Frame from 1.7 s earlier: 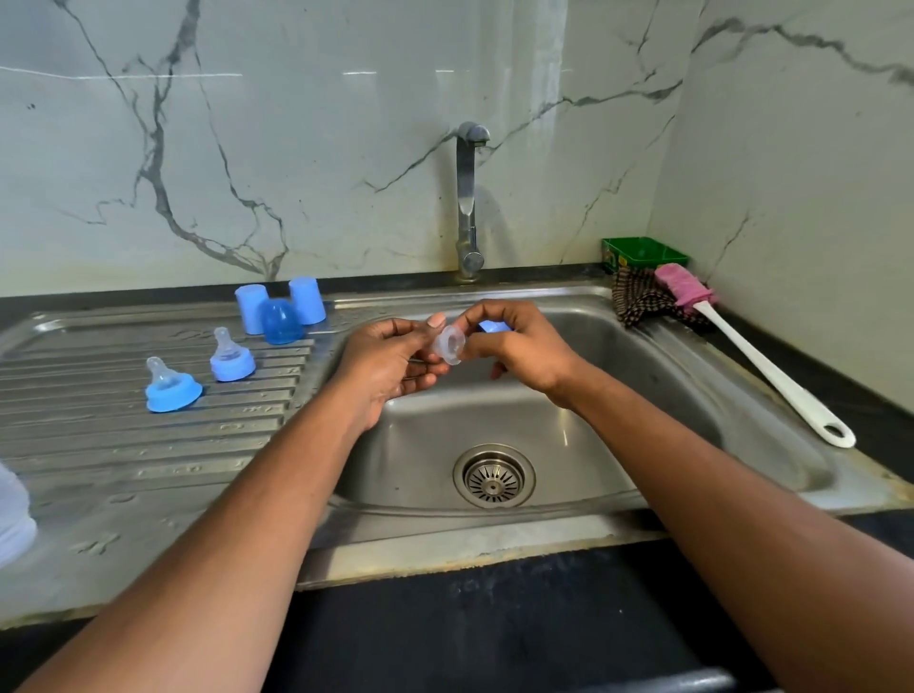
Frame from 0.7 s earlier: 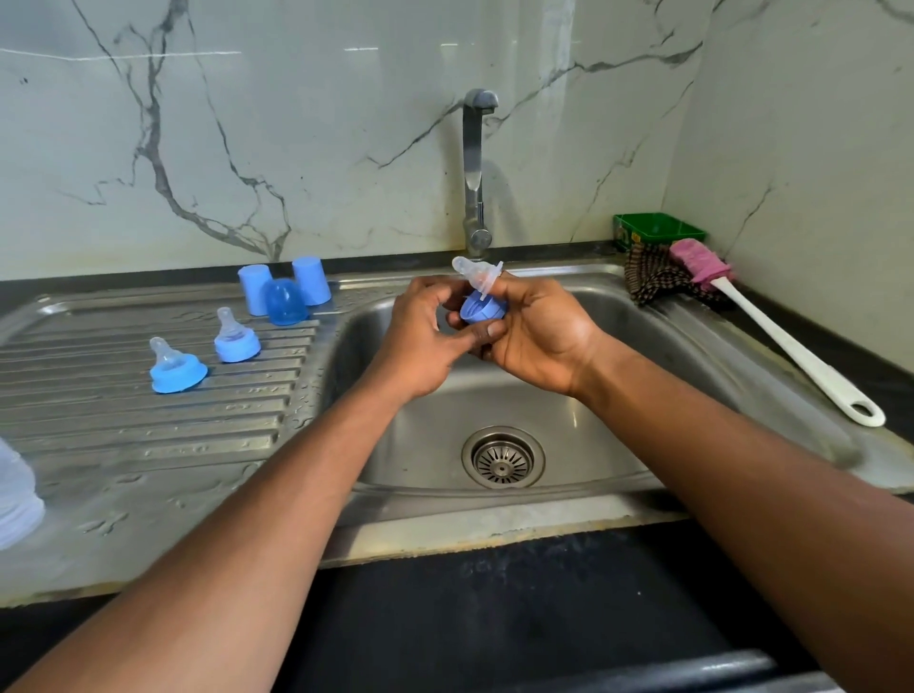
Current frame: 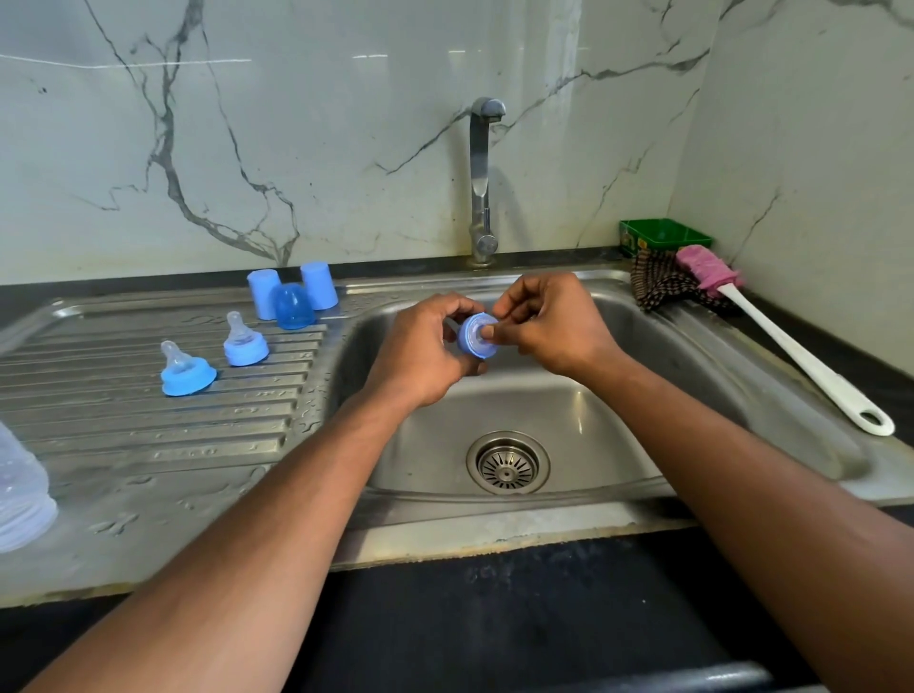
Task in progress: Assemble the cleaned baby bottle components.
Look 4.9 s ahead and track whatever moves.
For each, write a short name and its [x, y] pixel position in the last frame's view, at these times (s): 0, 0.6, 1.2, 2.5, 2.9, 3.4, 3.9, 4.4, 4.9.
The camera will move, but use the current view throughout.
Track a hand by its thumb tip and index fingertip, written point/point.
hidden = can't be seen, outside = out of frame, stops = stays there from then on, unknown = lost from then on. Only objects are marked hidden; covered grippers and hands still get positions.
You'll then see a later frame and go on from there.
clear silicone nipple: [478, 336] [472, 320] [466, 303] hidden [429, 325] [253, 338] hidden hidden hidden
light blue screw ring: [478, 336] [482, 327] [492, 296] [469, 315] [439, 345] [259, 354] [252, 362] [246, 369] [246, 369]
plain clear baby bottle: [20, 490] [20, 490] [20, 490] [20, 490] [20, 490] [20, 490] [20, 490] [20, 490] [186, 371]
left hand: [490, 366]/[485, 317] [496, 361]/[488, 302] [447, 311]/[457, 295] [444, 294]/[455, 316] [395, 334]/[387, 335] [202, 348]/[210, 327] [246, 331]/[259, 317] outside [39, 360]/[44, 346]
right hand: [481, 335]/[496, 322] [490, 335]/[509, 323] [479, 323]/[514, 279] [448, 336]/[464, 289] [416, 367]/[431, 339] [249, 375]/[258, 339] [266, 408]/[272, 337] outside [101, 393]/[178, 323]

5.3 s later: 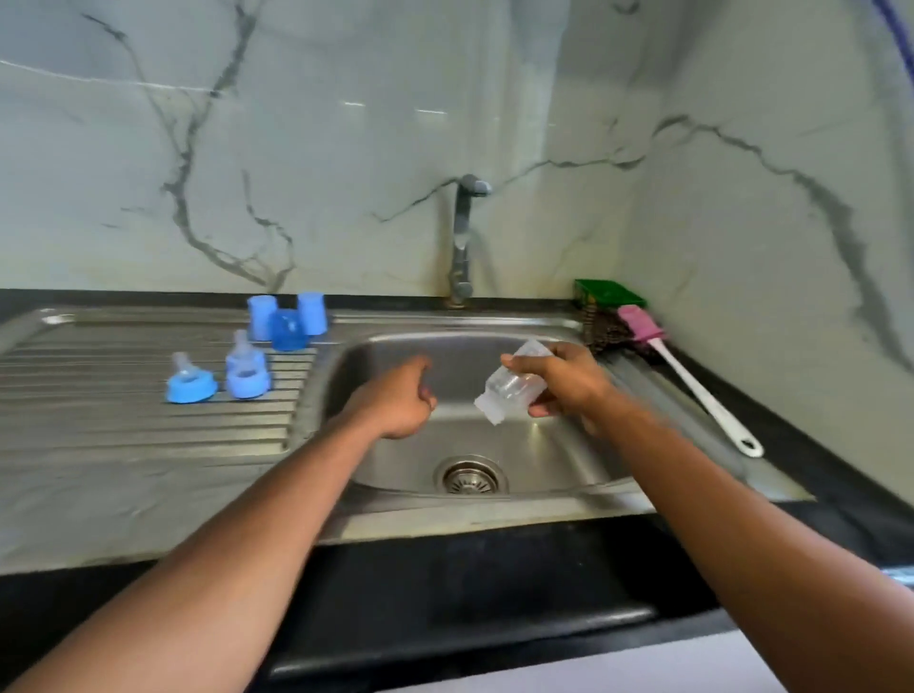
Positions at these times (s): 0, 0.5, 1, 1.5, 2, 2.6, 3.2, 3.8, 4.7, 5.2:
clear silicone nipple: [246, 364] [246, 364] [246, 364] hidden hidden hidden hidden hidden [393, 302] [396, 335]
light blue screw ring: [249, 383] [249, 383] [249, 383] [285, 366] [322, 348] [409, 348] [417, 344] [414, 333] [418, 320] [414, 343]
plain clear baby bottle: [513, 383] [522, 442] [448, 335] [420, 384] [464, 327] [465, 352] [464, 344] [459, 347] [451, 351] [448, 352]
light blue cylindrical cap: [311, 313] [311, 313] [311, 313] [311, 313] [311, 313] [311, 313] [311, 313] [311, 313] [311, 313] [332, 309]
left hand: [429, 392]/[429, 363] [412, 408]/[407, 384] [398, 398]/[392, 383] [273, 378]/[274, 347] [342, 357]/[318, 331] [419, 325]/[410, 339] [422, 311]/[423, 339] [426, 306]/[417, 324] [413, 309]/[414, 312] [356, 309]/[335, 289]
right hand: [500, 362]/[517, 367] [459, 420]/[481, 410] [439, 292]/[456, 320] [399, 351]/[425, 363] [469, 284]/[456, 319] [466, 324]/[481, 335] [462, 323]/[470, 334] [460, 324]/[455, 341] [454, 316]/[431, 355] [428, 362]/[454, 348]

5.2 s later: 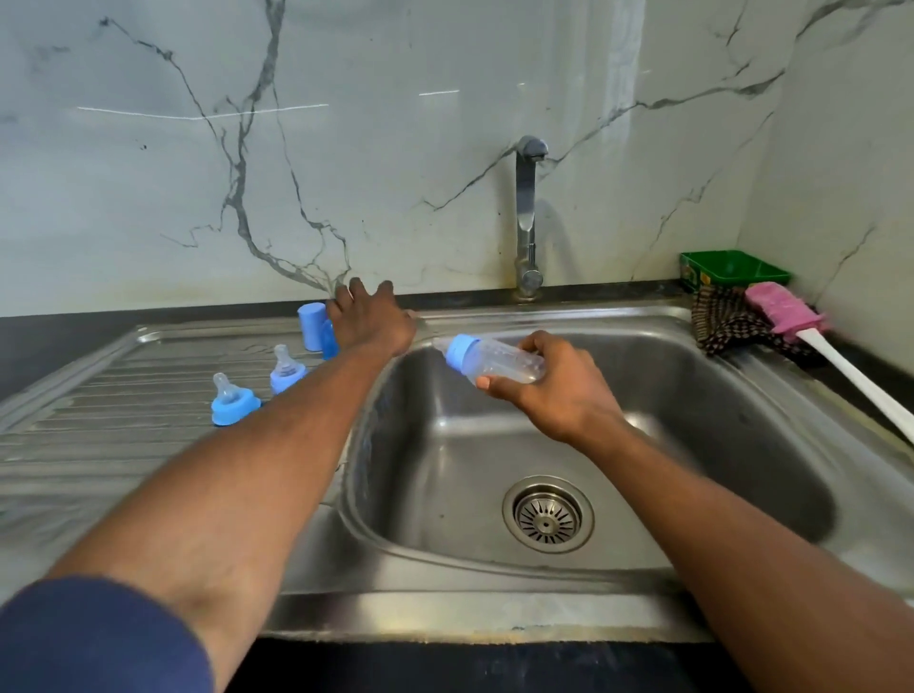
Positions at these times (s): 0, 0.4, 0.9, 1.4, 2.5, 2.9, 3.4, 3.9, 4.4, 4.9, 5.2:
light blue screw ring: [461, 354] [472, 341] [450, 328] [431, 331] [183, 260] [155, 286] [164, 290] stops
plain clear baby bottle: [506, 363] [513, 354] [501, 350] [470, 355] [184, 310] [169, 320] [180, 324] stops
light blue cylindrical cap: [383, 313] [402, 309] [422, 315] [410, 310] [189, 228] [149, 260] [157, 265] stops
left hand: [407, 313]/[386, 292] [393, 301]/[392, 278] [406, 297]/[408, 284] [405, 298]/[408, 289] [226, 360]/[191, 369] [224, 363]/[196, 393] [205, 360]/[222, 394] [196, 357]/[207, 387] [187, 425]/[196, 435] [240, 395]/[205, 381] [262, 406]/[238, 391]
right hand: [478, 377]/[515, 356] [484, 362]/[517, 350] [476, 348]/[506, 340] [443, 342]/[477, 361] [157, 307]/[208, 271] [153, 321]/[178, 282] [166, 326]/[195, 293] [186, 322]/[202, 296] [273, 437]/[271, 430] [281, 434]/[281, 431] [286, 436]/[287, 423]

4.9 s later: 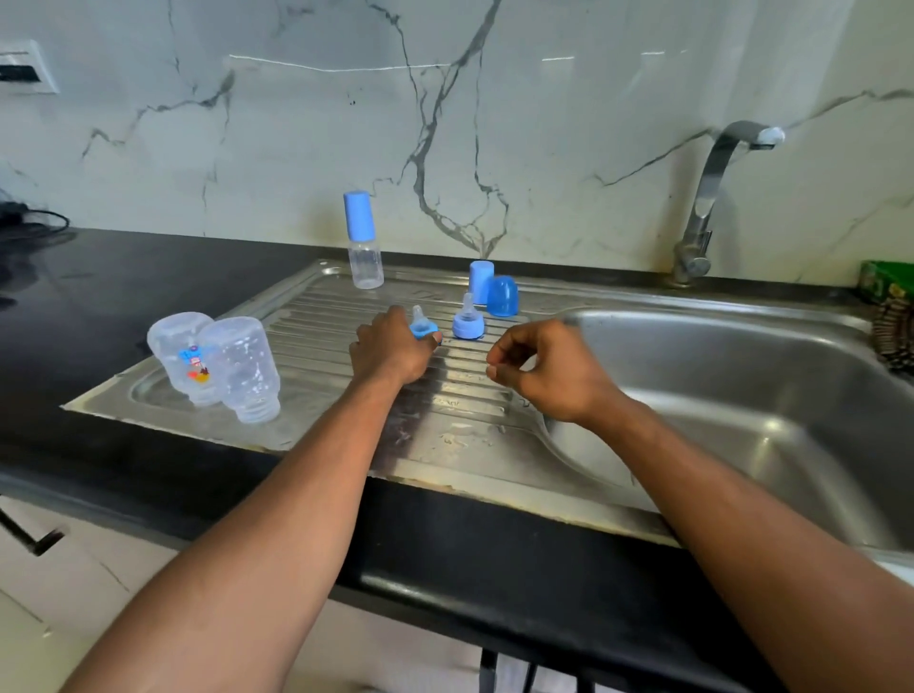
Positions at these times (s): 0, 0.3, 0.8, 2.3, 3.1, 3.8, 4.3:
bright blue ring with nipple: [421, 326] [445, 339] [516, 328] [464, 293] [800, 353] [761, 358] [769, 369]
cartoon-printed baby bottle: [184, 357] [184, 357] [184, 357] [426, 229] [638, 389] [669, 344] [710, 376]
left hand: [438, 330]/[405, 315] [454, 344]/[436, 327] [520, 354]/[518, 310] [419, 172]/[412, 161] [650, 429]/[661, 377] [675, 304]/[639, 316] [738, 353]/[737, 348]
right hand: [489, 368]/[489, 365] [491, 371]/[491, 360] [499, 337]/[494, 333] [443, 293]/[464, 273] [768, 361]/[766, 344] [749, 372]/[737, 325] [765, 380]/[744, 351]

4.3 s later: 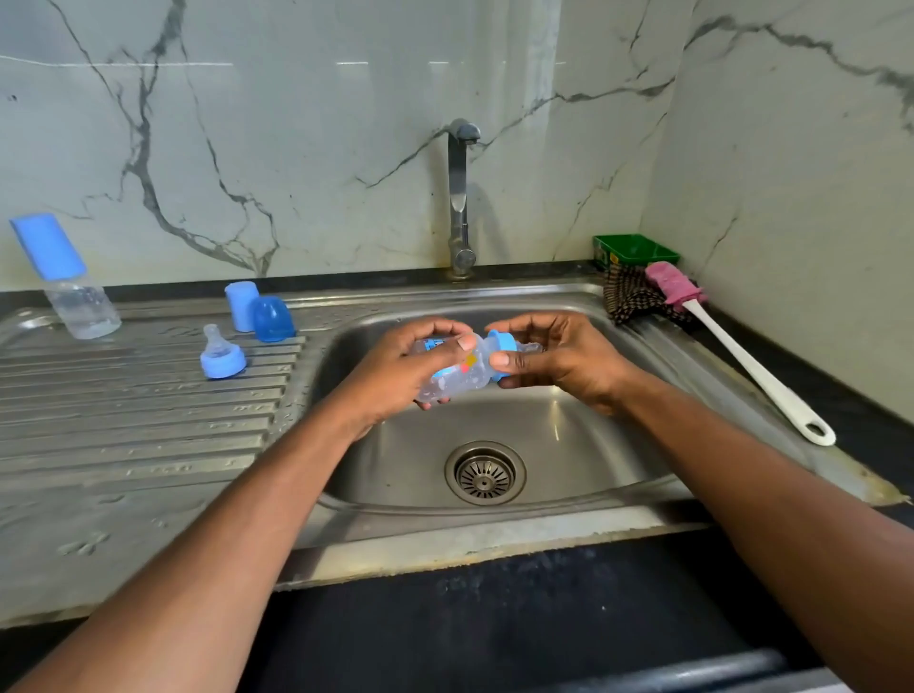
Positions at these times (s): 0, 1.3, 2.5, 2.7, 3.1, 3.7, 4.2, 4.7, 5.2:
bright blue ring with nipple: [504, 350] [500, 360] [503, 337] [489, 306] [474, 320] [468, 313] [401, 306] [397, 332] [400, 332]
cartoon-printed baby bottle: [457, 367] [453, 371] [479, 383] [478, 360] [464, 361] [459, 351] [411, 358] [424, 355] [426, 354]
translucent blue dome cap: [273, 319] [273, 319] [273, 319] [273, 319] [273, 319] [273, 319] [273, 319] [288, 319] [303, 319]
left hand: [471, 342]/[476, 335] [483, 374]/[467, 334] [520, 373]/[501, 365] [515, 347]/[500, 353] [508, 397]/[467, 347] [481, 384]/[438, 320] [387, 386]/[382, 330] [296, 334]/[267, 303] [300, 318]/[274, 287]
right hand: [497, 363]/[485, 336] [486, 334]/[482, 359] [480, 325]/[501, 331] [489, 301]/[478, 311] [459, 330]/[467, 317] [451, 320]/[447, 313] [379, 312]/[405, 321] [377, 347]/[408, 330] [375, 342]/[408, 325]

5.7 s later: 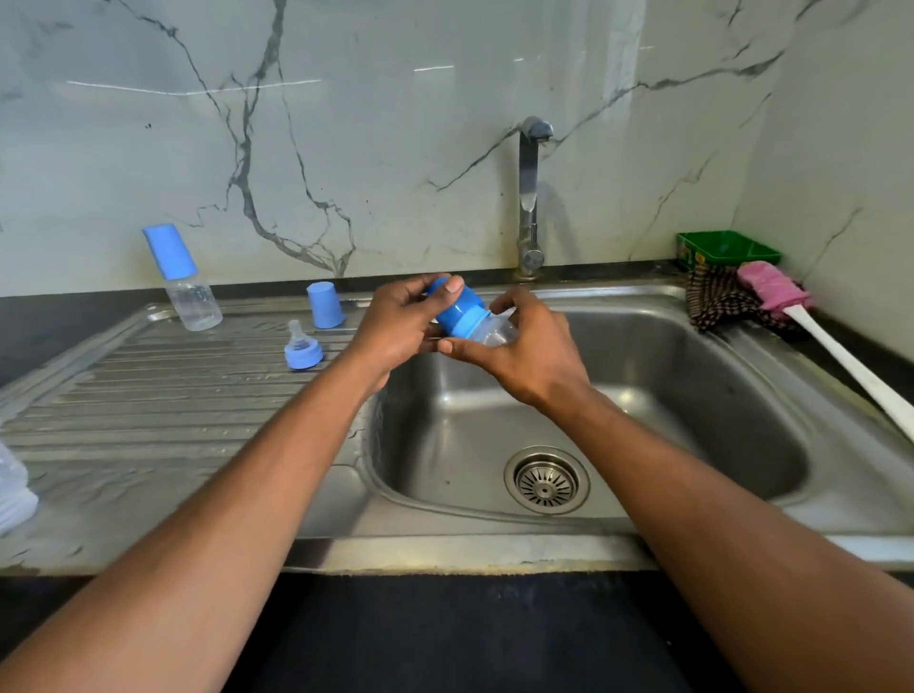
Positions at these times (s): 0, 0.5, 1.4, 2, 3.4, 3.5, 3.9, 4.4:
bright blue ring with nipple: [470, 320] [486, 329] [326, 250] [236, 265] stops
cartoon-printed baby bottle: [496, 337] [507, 349] [328, 296] [248, 299] stops
translucent blue dome cap: [453, 303] [468, 317] [327, 227] [232, 251] stops
periwinkle ring with nipple: [301, 350] [301, 350] [301, 350] [301, 350] [255, 395] [327, 385] [621, 370] [574, 280]
plain clear baby bottle: [11, 489] [11, 489] [11, 489] [11, 489] [34, 448] [164, 389] [401, 236] [448, 332]
left hand: [458, 282]/[463, 284] [482, 306]/[477, 303] [253, 344]/[236, 332] [268, 348]/[264, 349] [73, 447]/[29, 395] [179, 369]/[134, 344] [394, 209]/[420, 221] [473, 319]/[441, 303]
right hand: [443, 341]/[493, 310] [450, 339]/[501, 314] [300, 258]/[337, 246] [218, 278]/[248, 256] [259, 408]/[219, 399] [326, 397]/[297, 383] [621, 389]/[607, 362] [591, 280]/[573, 255]

